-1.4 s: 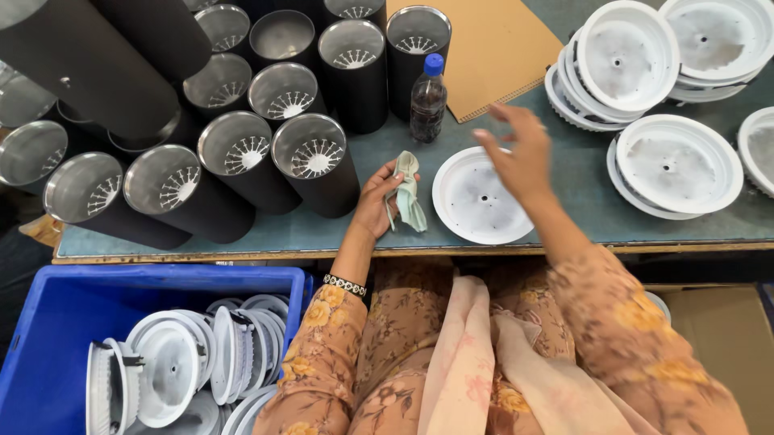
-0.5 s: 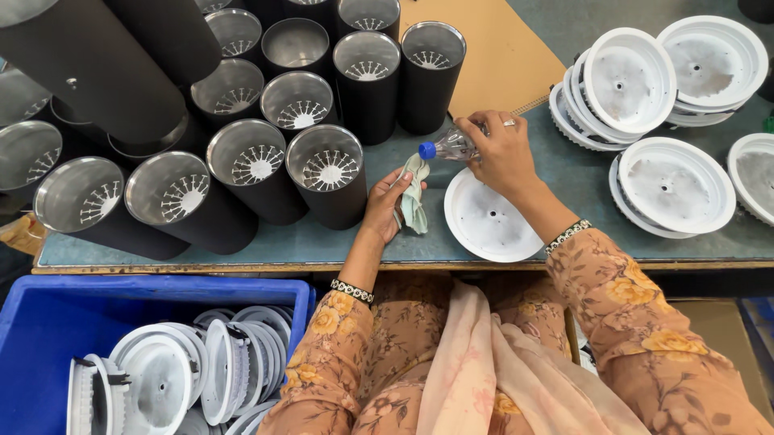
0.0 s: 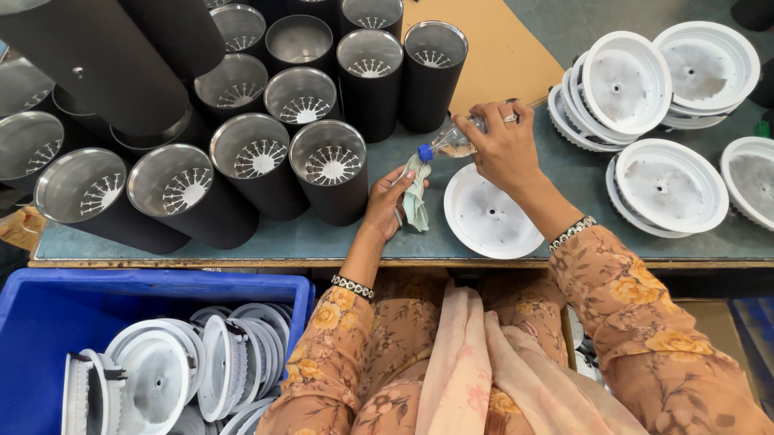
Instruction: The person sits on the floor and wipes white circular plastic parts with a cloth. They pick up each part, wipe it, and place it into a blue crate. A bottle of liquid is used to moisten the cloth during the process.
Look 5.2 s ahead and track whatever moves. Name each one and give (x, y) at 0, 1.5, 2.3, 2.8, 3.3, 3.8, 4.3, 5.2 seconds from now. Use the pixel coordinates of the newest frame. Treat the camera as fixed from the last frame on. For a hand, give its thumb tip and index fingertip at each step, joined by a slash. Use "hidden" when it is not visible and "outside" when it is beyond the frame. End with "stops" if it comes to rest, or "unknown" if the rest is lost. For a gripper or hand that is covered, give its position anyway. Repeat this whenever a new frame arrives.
pale green cloth: (416, 193) (410, 193) (451, 219) (447, 190) (440, 200) (440, 238) (433, 209) (431, 211)
clear bottle with blue cap: (466, 135) (439, 116) stops
left hand: (412, 173)/(420, 166) (412, 173)/(418, 161) (441, 234)/(462, 217) (439, 205)/(465, 187) (438, 210)/(460, 195) (435, 252)/(464, 230) (434, 222)/(459, 202) (431, 223)/(459, 207)
right hand: (475, 143)/(455, 119) (557, 179)/(577, 168) (538, 209)/(542, 188) (540, 210)/(542, 190) stops

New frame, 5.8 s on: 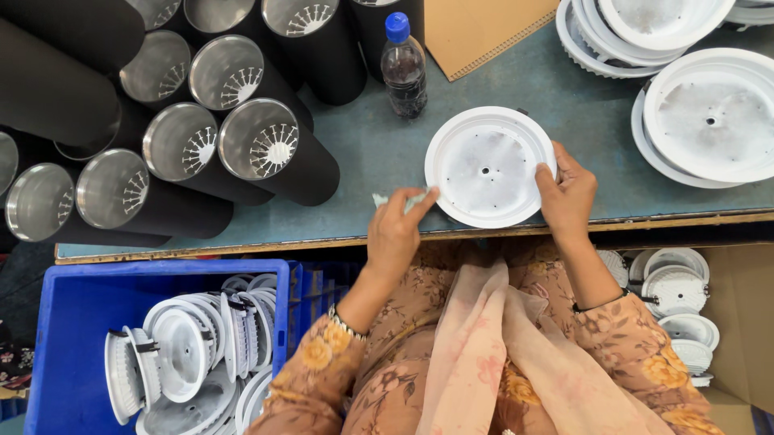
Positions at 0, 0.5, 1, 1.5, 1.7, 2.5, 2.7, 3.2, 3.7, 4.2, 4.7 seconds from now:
pale green cloth: (405, 201) (403, 205) (401, 146) (399, 153) (401, 156) (401, 188) (393, 172) (400, 187) (400, 189) (400, 159) (399, 195)
left hand: (407, 215)/(434, 190) (408, 217)/(435, 189) (416, 156)/(438, 130) (411, 161)/(435, 139) (414, 169)/(436, 141) (409, 200)/(434, 170) (413, 176)/(435, 150) (413, 194)/(436, 167) (410, 199)/(436, 171) (415, 165)/(438, 136) (406, 207)/(431, 179)

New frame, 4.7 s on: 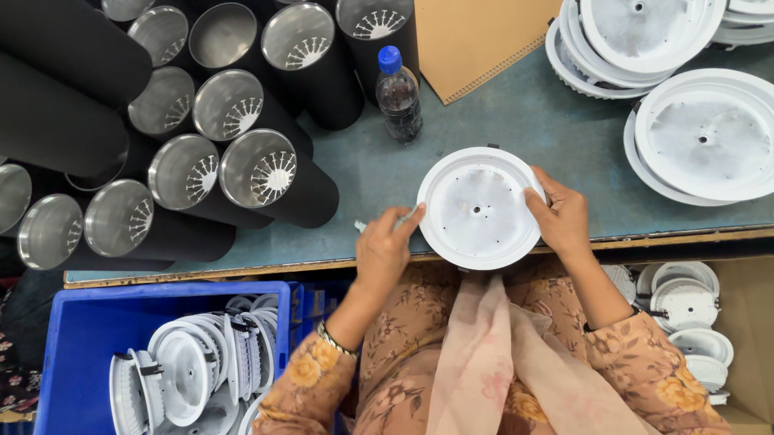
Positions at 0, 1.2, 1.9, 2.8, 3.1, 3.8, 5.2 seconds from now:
pale green cloth: (394, 222) (460, 146) (469, 268) (479, 252) (450, 231) (405, 198) (556, 202)
white round plastic part: (480, 208) (487, 208) (481, 213) (507, 196) (498, 170) (505, 170) (512, 175)
left hand: (401, 233)/(424, 206) (455, 174)/(468, 151) (458, 308)/(476, 270) (468, 275)/(489, 257) (430, 245)/(458, 226) (424, 220)/(443, 186) (534, 230)/(554, 202)
right hand: (526, 192)/(523, 165) (529, 189)/(529, 167) (528, 189)/(528, 169) (556, 189)/(556, 170) (579, 207)/(568, 198) (554, 163)/(561, 158) (555, 166)/(560, 168)

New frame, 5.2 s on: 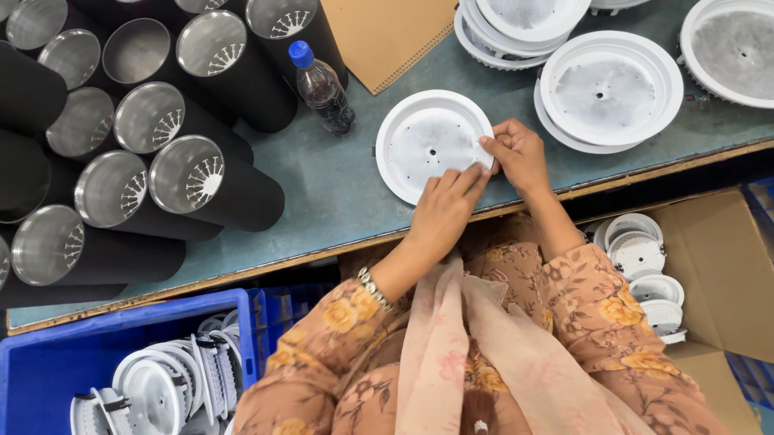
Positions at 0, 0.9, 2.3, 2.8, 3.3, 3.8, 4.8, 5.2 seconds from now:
pale green cloth: (484, 170) (356, 182) (372, 193) (378, 171) (484, 133) (445, 175) (382, 241) (319, 302)
white round plastic part: (434, 149) (426, 152) (430, 166) (438, 166) (443, 166) (443, 167) (410, 196) (335, 267)
left hand: (469, 200)/(482, 171) (349, 181)/(348, 154) (375, 181)/(379, 161) (365, 177)/(380, 149) (474, 172)/(492, 144) (386, 131)/(404, 109) (390, 201)/(383, 184) (322, 262)/(326, 255)
right hand: (482, 138)/(488, 140) (484, 137)/(487, 126) (483, 171)/(482, 128) (485, 181)/(484, 131) (478, 191)/(492, 120) (467, 184)/(495, 116) (470, 179)/(473, 141) (494, 166)/(476, 152)

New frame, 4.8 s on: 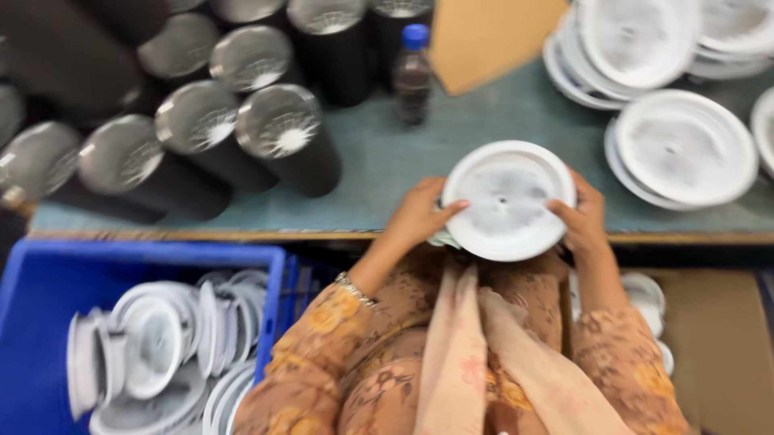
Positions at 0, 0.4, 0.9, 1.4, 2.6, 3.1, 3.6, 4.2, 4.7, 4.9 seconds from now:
pale green cloth: (444, 238) (366, 281) hidden hidden (289, 299) (423, 257) (425, 212) (427, 218) (417, 213) (416, 209)
white round plastic part: (507, 201) (440, 238) (172, 352) (251, 319) hidden hidden hidden hidden hidden hidden
white round plastic part: (683, 147) (683, 147) (683, 147) (683, 147) (683, 147) (683, 147) (704, 144) (708, 151) (536, 171) (480, 167)
left hand: (465, 202)/(459, 183) (384, 243)/(383, 236) (128, 388)/(122, 391) (251, 321)/(232, 317) (292, 261)/(293, 253) (427, 238)/(430, 227) (427, 192)/(426, 181) (431, 198)/(432, 187) (416, 185)/(418, 175) (407, 177)/(409, 166)
right hand: (547, 201)/(554, 166) (569, 195)/(548, 177) (539, 199)/(533, 195) (533, 192)/(532, 181) (537, 184)/(535, 172) (614, 174)/(607, 170) (713, 186)/(735, 204) (757, 178)/(742, 189) (584, 195)/(583, 190) (524, 183)/(534, 185)

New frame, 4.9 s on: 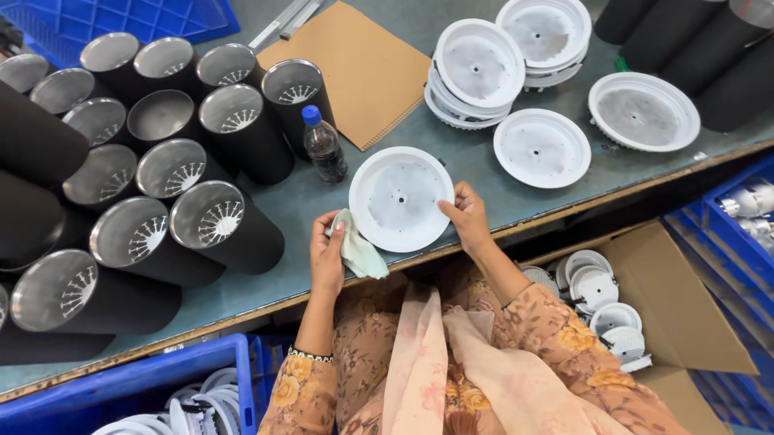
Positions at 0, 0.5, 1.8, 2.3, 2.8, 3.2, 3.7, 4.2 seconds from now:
pale green cloth: (358, 248) (357, 247) (445, 183) (431, 169) (435, 180) (419, 175) (406, 173) (420, 179)
left hand: (342, 223)/(341, 215) (352, 230)/(347, 214) (447, 190)/(448, 179) (429, 182)/(434, 170) (421, 195)/(438, 176) (411, 194)/(430, 170) (407, 193)/(421, 169) (412, 196)/(430, 172)
right hand: (439, 201)/(447, 201) (441, 214)/(437, 186) (437, 212)/(435, 203) (436, 211)/(434, 196) (436, 211)/(434, 189) (436, 214)/(435, 190) stops

